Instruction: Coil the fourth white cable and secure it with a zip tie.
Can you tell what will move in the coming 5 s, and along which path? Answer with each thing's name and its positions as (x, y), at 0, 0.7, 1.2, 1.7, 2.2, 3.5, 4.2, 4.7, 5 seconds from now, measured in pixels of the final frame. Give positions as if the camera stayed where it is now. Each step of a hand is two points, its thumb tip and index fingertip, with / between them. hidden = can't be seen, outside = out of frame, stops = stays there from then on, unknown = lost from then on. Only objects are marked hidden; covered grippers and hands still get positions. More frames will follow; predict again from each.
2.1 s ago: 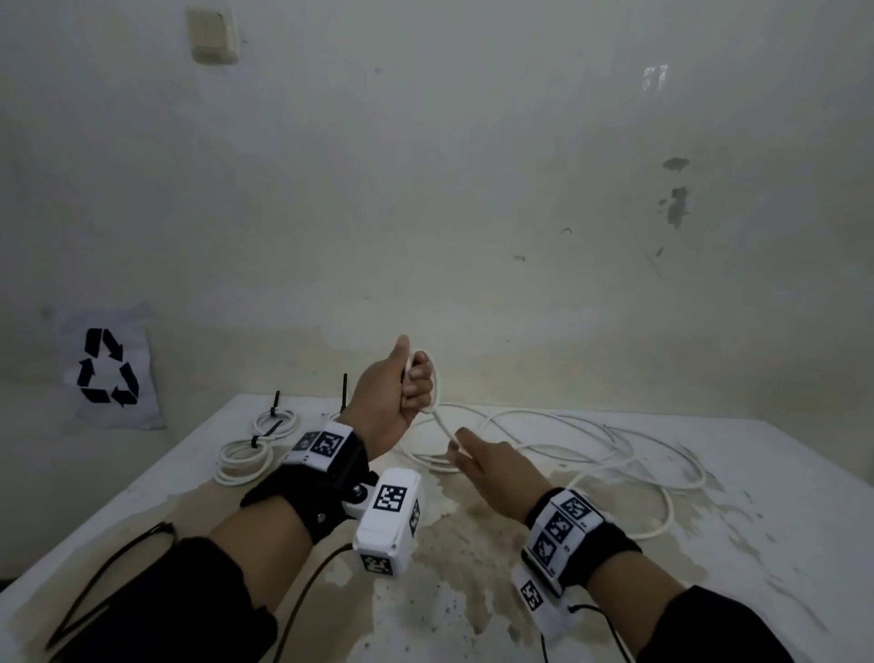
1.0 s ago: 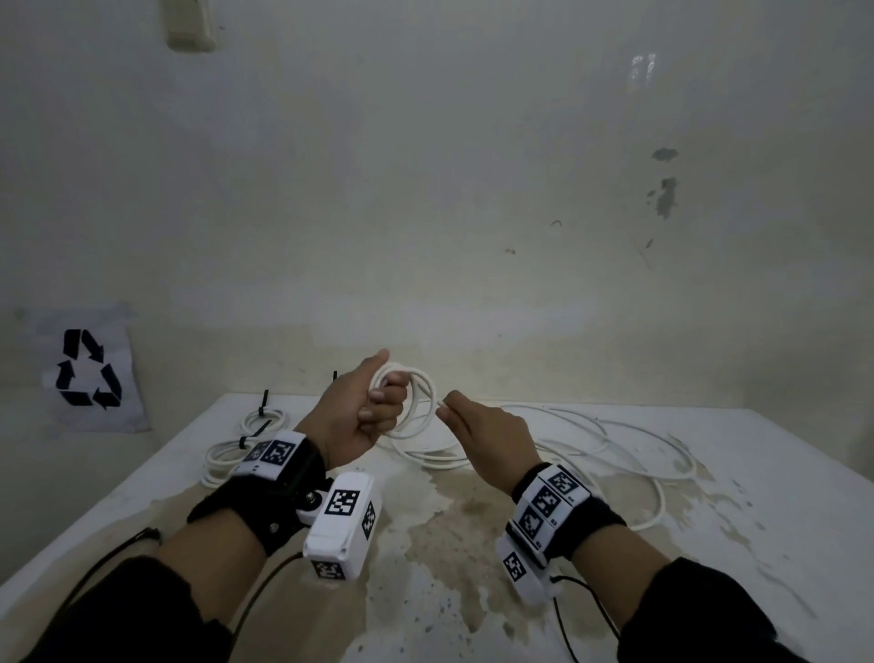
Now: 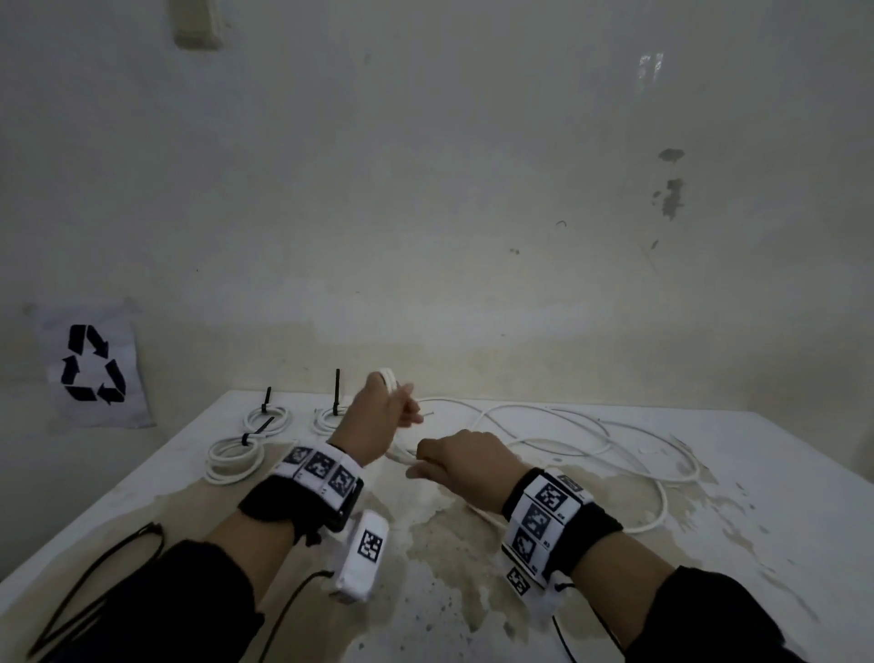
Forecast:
white cable: (389, 381) (401, 446) (393, 384) (402, 485) (425, 475) (446, 478) (407, 478) (283, 488) (122, 525)
left hand: (409, 385)/(405, 404) (409, 391)/(395, 419) (373, 338)/(377, 353) (425, 453)/(416, 487) (441, 421)/(415, 444) (435, 431)/(444, 453) (401, 421)/(395, 454) (271, 420)/(266, 462) (98, 465)/(75, 500)
right hand: (413, 468)/(434, 463) (463, 410)/(470, 427) (419, 457)/(426, 448) (417, 459)/(433, 464) (432, 403)/(421, 434) (449, 407)/(442, 461) (414, 418)/(406, 456) (305, 430)/(282, 476) (209, 484)/(202, 505)

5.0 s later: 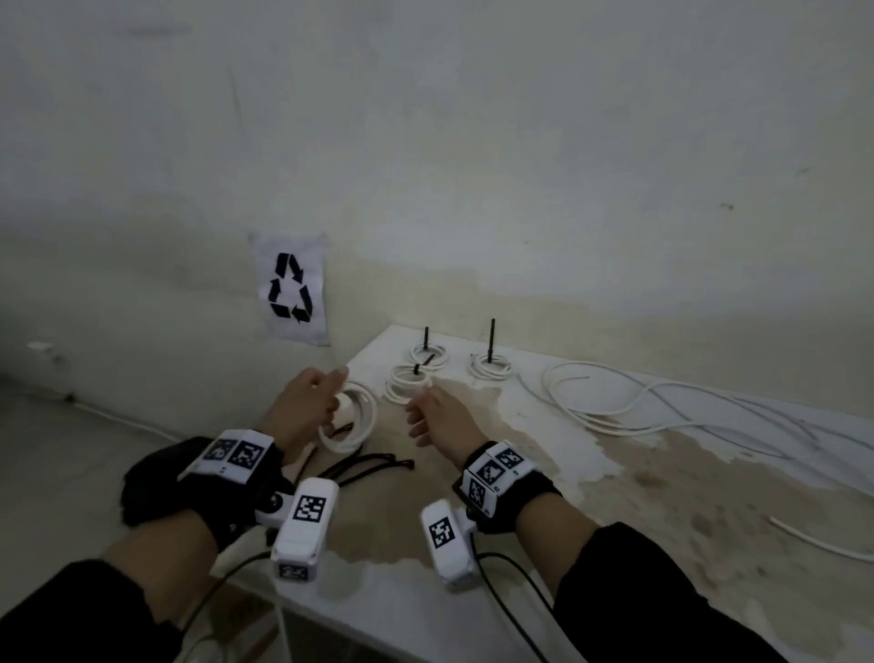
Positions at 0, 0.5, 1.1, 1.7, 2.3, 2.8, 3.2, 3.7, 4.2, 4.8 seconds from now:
white cable: (350, 418) (265, 420) (374, 404) (544, 401) (539, 416) (562, 414) (573, 416) (581, 424) (588, 439) (595, 459)
black zip tie: (376, 469) (323, 484) (448, 366) (611, 389) (591, 400) (612, 357) (610, 378) (609, 386) (610, 399) (622, 405)
left hand: (334, 367)/(321, 391) (251, 376)/(237, 398) (359, 359)/(351, 377) (524, 348)/(525, 369) (532, 350)/(528, 368) (548, 357)/(548, 360) (571, 361)/(576, 359) (577, 366)/(584, 363) (587, 375)/(598, 378) (613, 387)/(623, 410)
right hand: (409, 401)/(402, 417) (365, 471)/(363, 469) (448, 363)/(453, 361) (575, 389)/(592, 391) (552, 403)/(566, 402) (588, 369)/(586, 377) (605, 373)/(602, 389) (603, 379)/(607, 394) (599, 369)/(617, 392) (624, 381)/(634, 390)

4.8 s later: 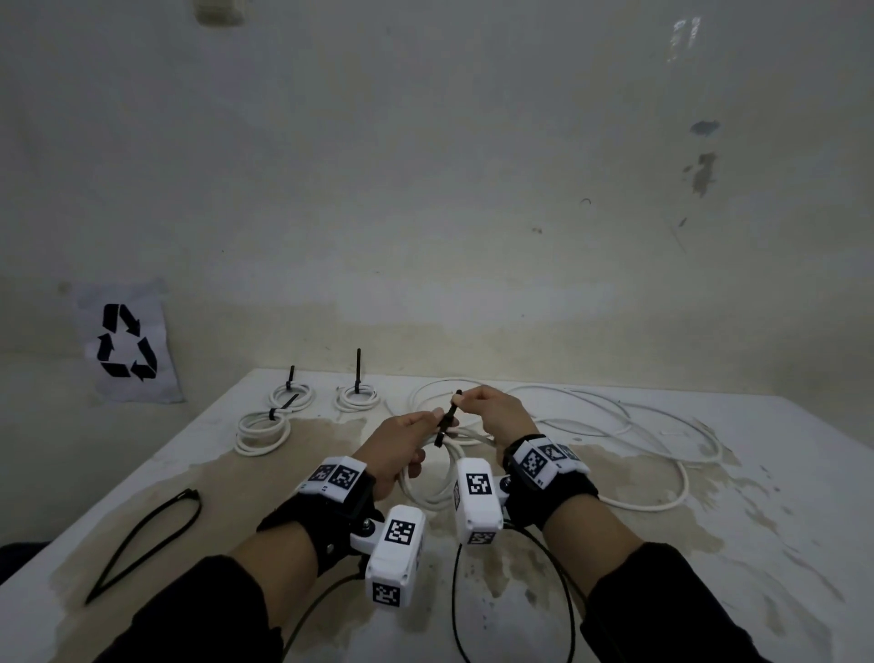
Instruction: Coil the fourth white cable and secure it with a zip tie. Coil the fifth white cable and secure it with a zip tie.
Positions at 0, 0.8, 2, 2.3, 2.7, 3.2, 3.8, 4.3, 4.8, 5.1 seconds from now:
white cable: (432, 476) (449, 476) (468, 441) (444, 446) (407, 446) (344, 413) (343, 425) stops
white cable: (579, 420) (579, 420) (579, 420) (579, 420) (579, 420) (579, 420) (462, 431) (471, 360) (488, 355) (459, 366)
black zip tie: (447, 420) (466, 416) (473, 372) (446, 377) (418, 396) (340, 392) (344, 403) stops
left hand: (442, 403)/(454, 423) (467, 421)/(467, 438) (462, 403)/(468, 429) (432, 398)/(419, 423) (394, 427)/(399, 444) (330, 421)/(332, 429) (338, 403)/(328, 409) (440, 384)/(439, 391) (446, 352)/(447, 380) (412, 323)/(419, 330)
right hand: (456, 395)/(462, 402) (467, 393)/(472, 414) (481, 375)/(472, 425) (456, 386)/(440, 424) (419, 407)/(425, 444) (436, 430)/(453, 426) (443, 421)/(447, 421) (493, 352)/(491, 357) (529, 368)/(527, 378) (502, 402)/(485, 384)

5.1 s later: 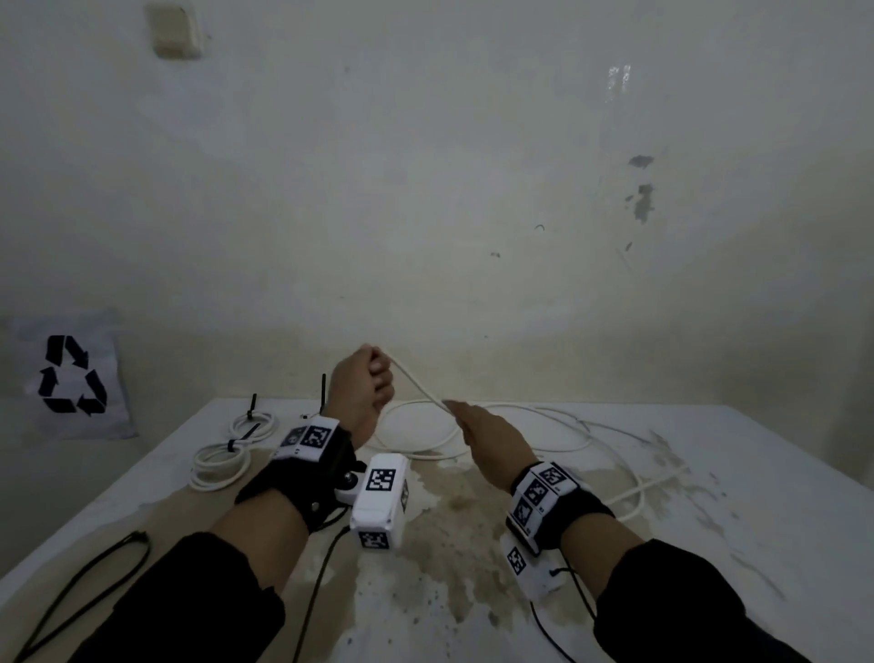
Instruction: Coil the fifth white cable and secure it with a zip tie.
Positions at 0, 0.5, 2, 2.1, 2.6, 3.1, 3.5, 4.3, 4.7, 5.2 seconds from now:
white cable: (423, 388) (420, 426) (416, 395) (412, 413) (440, 454) (412, 390) (368, 419) (406, 408) (392, 467) (395, 498)
left hand: (371, 349)/(377, 356) (375, 360)/(391, 367) (389, 352)/(389, 352) (397, 361)/(401, 357) (426, 446)/(426, 477) (387, 345)/(388, 363) (343, 348)/(352, 362) (392, 356)/(391, 382) (405, 418)/(403, 449) (451, 453)/(414, 466)
right hand: (463, 424)/(447, 406) (462, 434)/(458, 438) (459, 450)/(469, 445) (445, 469)/(453, 461) (461, 434)/(481, 445) (452, 430)/(465, 442) (427, 464)/(430, 472) (457, 442)/(467, 441) (399, 474)/(406, 473) (428, 442)/(430, 450)

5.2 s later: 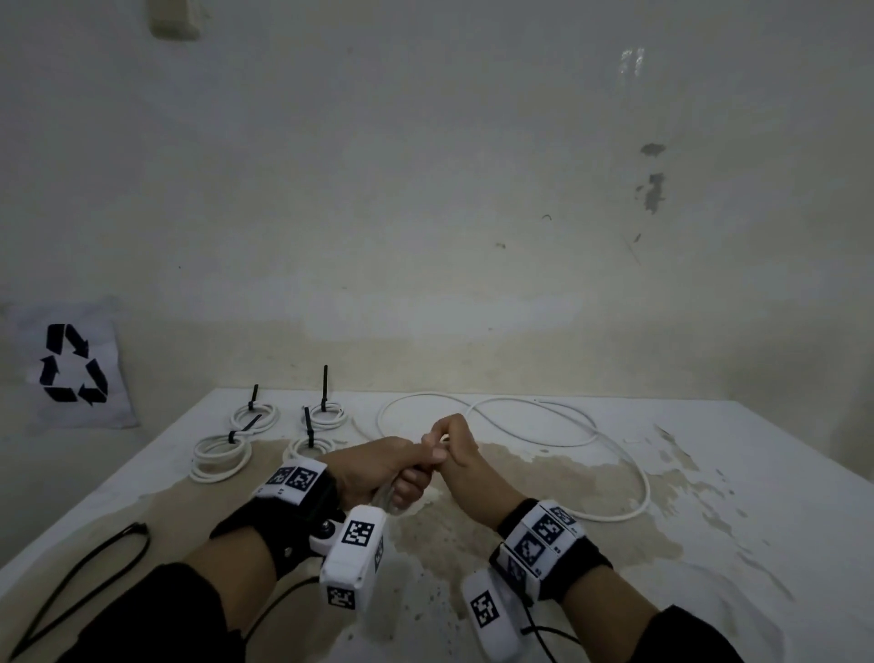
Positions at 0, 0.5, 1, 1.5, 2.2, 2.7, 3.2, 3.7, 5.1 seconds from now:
white cable: (396, 491) (430, 482) (444, 487) (425, 483) (429, 484) (420, 491) (352, 500) (219, 494) (371, 467)
black zip tie: hidden hidden hidden hidden hidden hidden hidden (328, 513) (375, 436)
left hand: (455, 448)/(416, 461) (451, 423)/(439, 455) (446, 446)/(453, 462) (432, 470)/(425, 469) (434, 432)/(415, 458) (416, 427)/(418, 459) (348, 448)/(336, 463) (208, 453)/(192, 464) (367, 422)/(369, 432)
right hand: (430, 437)/(433, 444) (442, 412)/(450, 437) (471, 402)/(459, 445) (455, 414)/(428, 442) (450, 430)/(450, 439) (435, 421)/(428, 468) (375, 433)/(361, 473) (335, 500)/(337, 501) (389, 448)/(394, 450)

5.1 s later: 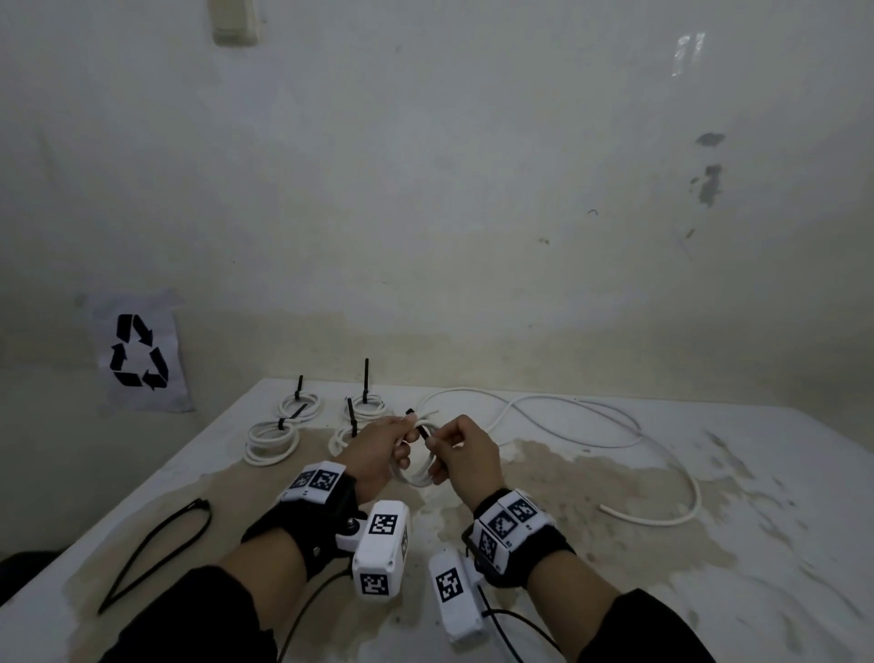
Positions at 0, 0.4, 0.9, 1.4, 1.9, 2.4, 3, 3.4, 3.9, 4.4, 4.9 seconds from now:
white cable: (417, 458) (417, 456) (438, 478) (444, 482) (437, 479) (442, 496) (447, 497) (448, 497) (443, 497) (436, 534) (394, 508)
black zip tie: (421, 428) (427, 423) (444, 417) (452, 425) (452, 431) (457, 450) (463, 431) (469, 431) (467, 436) (463, 475) (409, 440)
left hand: (413, 414)/(415, 424) (413, 411)/(416, 406) (436, 419)/(434, 428) (449, 420)/(444, 432) (442, 423)/(438, 434) (458, 439)/(452, 451) (453, 437)/(451, 454) (455, 435)/(462, 450) (470, 434)/(474, 463) (470, 470)/(470, 495) (411, 448)/(417, 468)
right hand: (434, 441)/(440, 442) (456, 436)/(445, 426) (450, 417)/(458, 433) (452, 420)/(456, 440) (459, 427)/(460, 435) (461, 425)/(461, 430) (467, 417)/(472, 427) (467, 413)/(471, 429) (463, 417)/(466, 439) (463, 448)/(464, 462) (427, 430)/(407, 478)

